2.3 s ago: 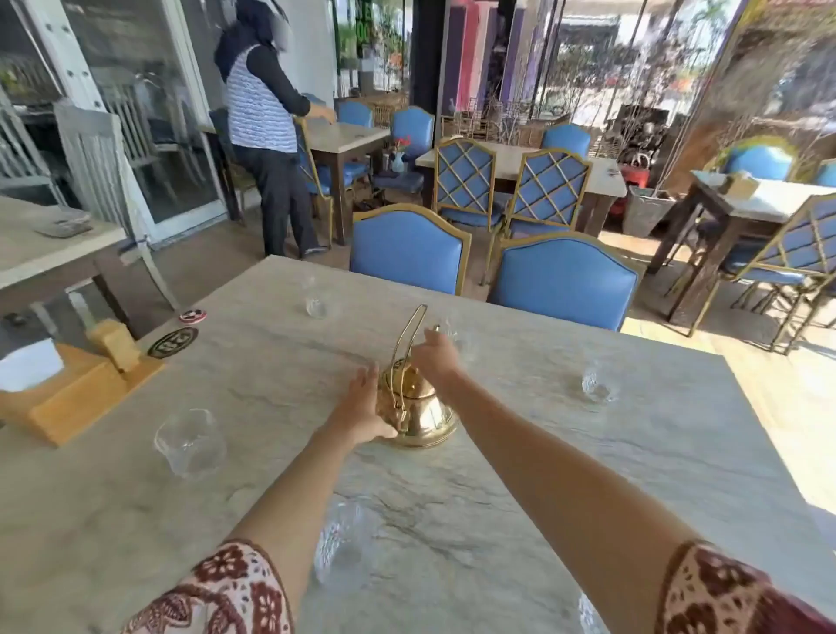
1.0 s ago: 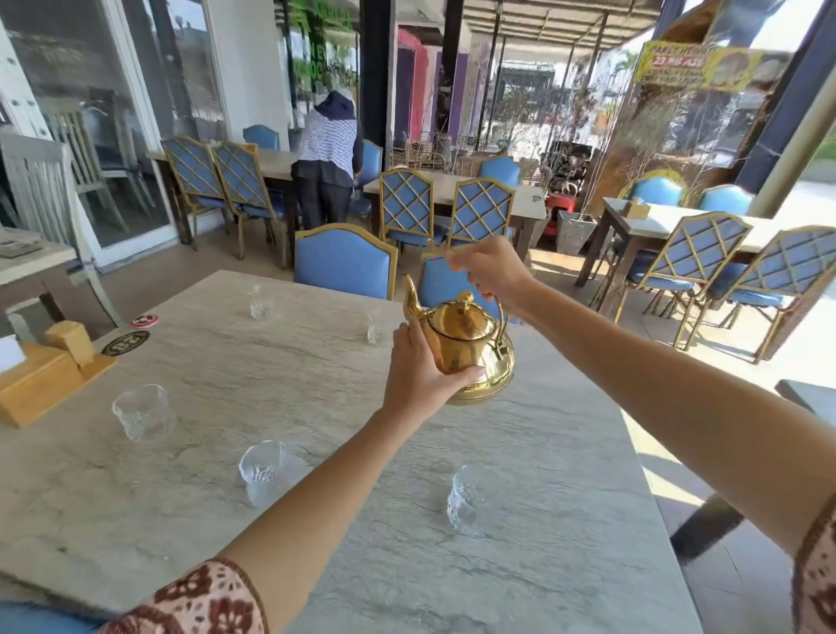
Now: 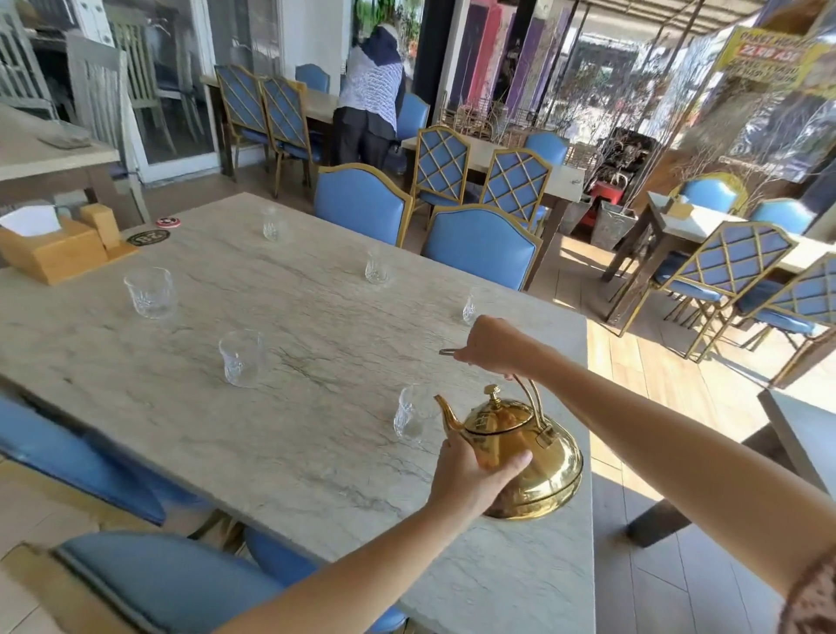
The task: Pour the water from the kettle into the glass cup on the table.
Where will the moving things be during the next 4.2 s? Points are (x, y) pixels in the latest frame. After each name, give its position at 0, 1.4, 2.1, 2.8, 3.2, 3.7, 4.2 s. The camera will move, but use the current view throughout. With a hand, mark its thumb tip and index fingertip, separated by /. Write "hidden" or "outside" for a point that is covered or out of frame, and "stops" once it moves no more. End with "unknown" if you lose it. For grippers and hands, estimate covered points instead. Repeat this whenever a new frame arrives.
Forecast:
golden kettle: (519, 456) (530, 444) (531, 443) (525, 466) (478, 456) (299, 410) (270, 395)
left hand: (534, 454)/(489, 445) (533, 421)/(480, 427) (540, 420)/(481, 424) (562, 460)/(475, 436) (493, 459)/(429, 413) (285, 404)/(265, 375) (230, 361)/(240, 381)
right hand: (452, 350)/(473, 360) (448, 355)/(466, 365) (449, 353)/(467, 363) (464, 363)/(485, 377) (426, 325)/(449, 347) (263, 299)/(287, 321) (231, 297)/(254, 313)

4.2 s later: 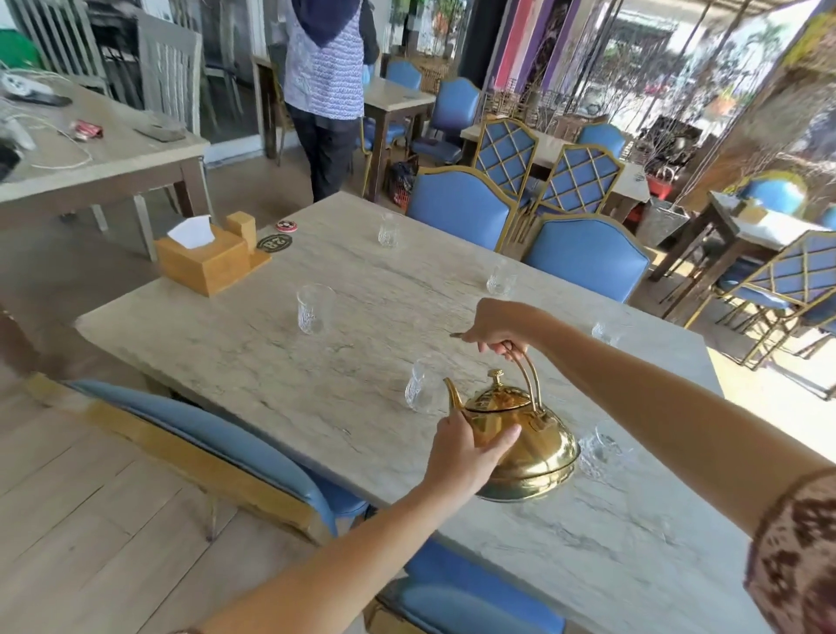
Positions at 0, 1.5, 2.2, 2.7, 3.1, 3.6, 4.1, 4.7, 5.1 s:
golden kettle: (515, 439) (537, 414) (536, 410) (535, 415) (497, 418) (358, 374) (297, 342) (289, 318) (262, 307)
left hand: (532, 420)/(478, 423) (535, 393)/(482, 394) (532, 388)/(485, 394) (532, 395)/(484, 397) (512, 418)/(460, 384) (356, 372)/(344, 350) (289, 332)/(285, 318) (279, 301)/(278, 310) (246, 274)/(270, 298)
right hand: (464, 337)/(483, 353) (455, 327)/(480, 336) (452, 326)/(475, 335) (454, 326)/(478, 339) (455, 308)/(471, 325) (351, 263)/(364, 284) (311, 250)/(317, 267) (316, 246)/(322, 260) (303, 243)/(318, 263)

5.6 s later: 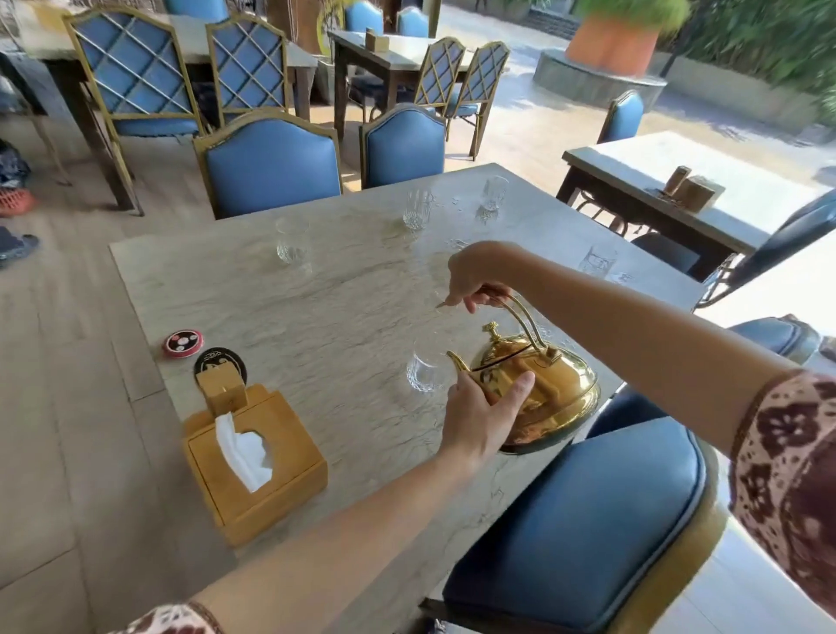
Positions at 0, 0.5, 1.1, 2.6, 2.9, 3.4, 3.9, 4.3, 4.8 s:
golden kettle: (533, 391) (535, 395) (533, 393) (388, 398) (307, 331) (260, 272) (223, 232) (172, 209) (165, 183)
left hand: (531, 372)/(489, 382) (534, 376)/(496, 382) (527, 373)/(495, 381) (388, 411)/(365, 339) (304, 347)/(300, 281) (254, 284)/(267, 234) (212, 243)/(254, 214) (153, 208)/(222, 202) (148, 180)/(211, 192)
right hand: (449, 300)/(477, 308) (450, 301)/(478, 311) (447, 296)/(475, 308) (371, 266)/(390, 290) (300, 212)/(318, 232) (277, 188)/(277, 203) (256, 158)/(253, 177) (226, 143)/(234, 166) (232, 145)/(216, 150)

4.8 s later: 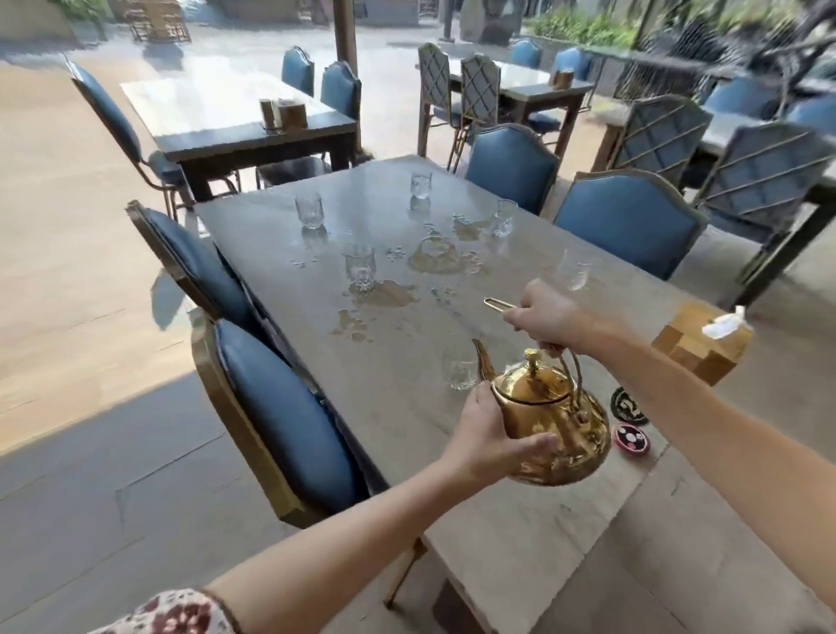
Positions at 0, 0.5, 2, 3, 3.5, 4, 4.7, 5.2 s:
golden kettle: (546, 421) (469, 425) (427, 383) (428, 370) (428, 377) (420, 373) (358, 364) (320, 316)
left hand: (559, 438)/(508, 387) (458, 420)/(452, 399) (414, 358)/(429, 358) (413, 327)/(423, 345) (414, 333)/(427, 348) (406, 330)/(418, 350) (348, 349)/(389, 339) (306, 312)/(351, 284)
right hand: (506, 313)/(520, 330) (461, 305)/(480, 316) (470, 297)/(473, 317) (472, 296)/(479, 315) (474, 301)/(476, 314) (469, 301)/(470, 314) (441, 290)/(425, 296) (375, 237)/(371, 252)

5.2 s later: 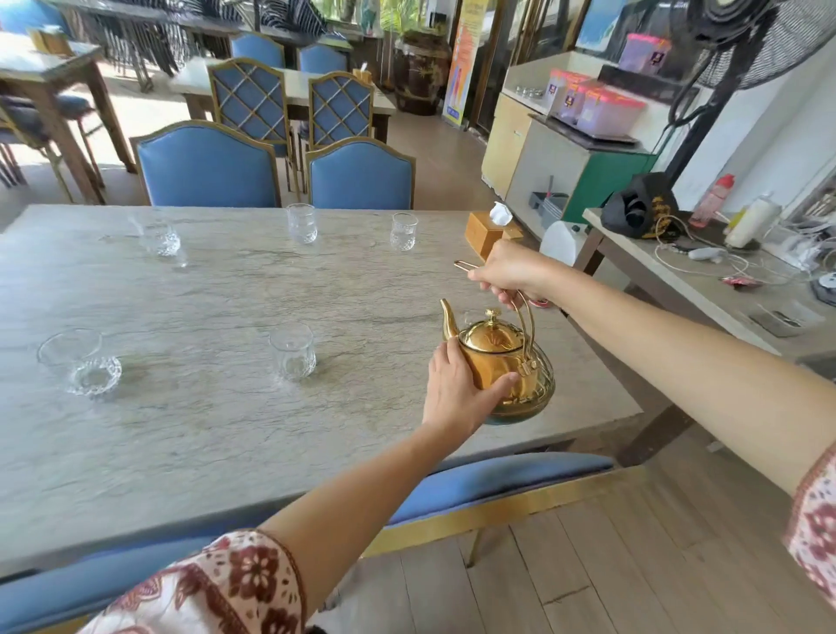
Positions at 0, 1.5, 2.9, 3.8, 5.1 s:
golden kettle: (503, 370) (356, 348) (372, 315) (365, 319) (182, 329)
left hand: (516, 371)/(457, 336) (340, 324)/(295, 342) (354, 295)/(311, 324) (348, 297)/(302, 323) (155, 299)/(117, 328)
right hand: (472, 275)/(483, 289) (280, 284)/(300, 291) (272, 274)/(302, 278) (271, 276)/(298, 281) (70, 252)/(105, 261)

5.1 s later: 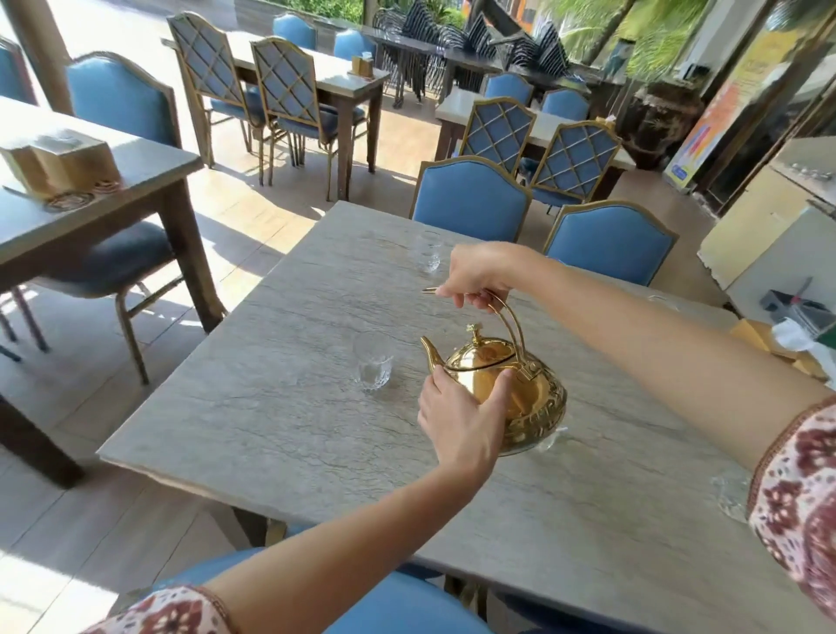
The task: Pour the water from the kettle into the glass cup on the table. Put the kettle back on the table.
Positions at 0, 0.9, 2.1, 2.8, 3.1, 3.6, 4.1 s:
golden kettle: (506, 393) (477, 350) (460, 340) (459, 339) (459, 334) (466, 350) (517, 339)
left hand: (507, 364)/(444, 364) (468, 318)/(446, 356) (448, 308)/(437, 350) (444, 310)/(432, 345) (445, 303)/(427, 340) (462, 319)/(438, 358) (529, 346)/(490, 316)
right hand: (441, 291)/(460, 306) (382, 297)/(406, 302) (358, 302)/(384, 299) (354, 298)/(382, 293) (357, 291)/(387, 288) (369, 294)/(391, 298) (509, 246)/(514, 261)

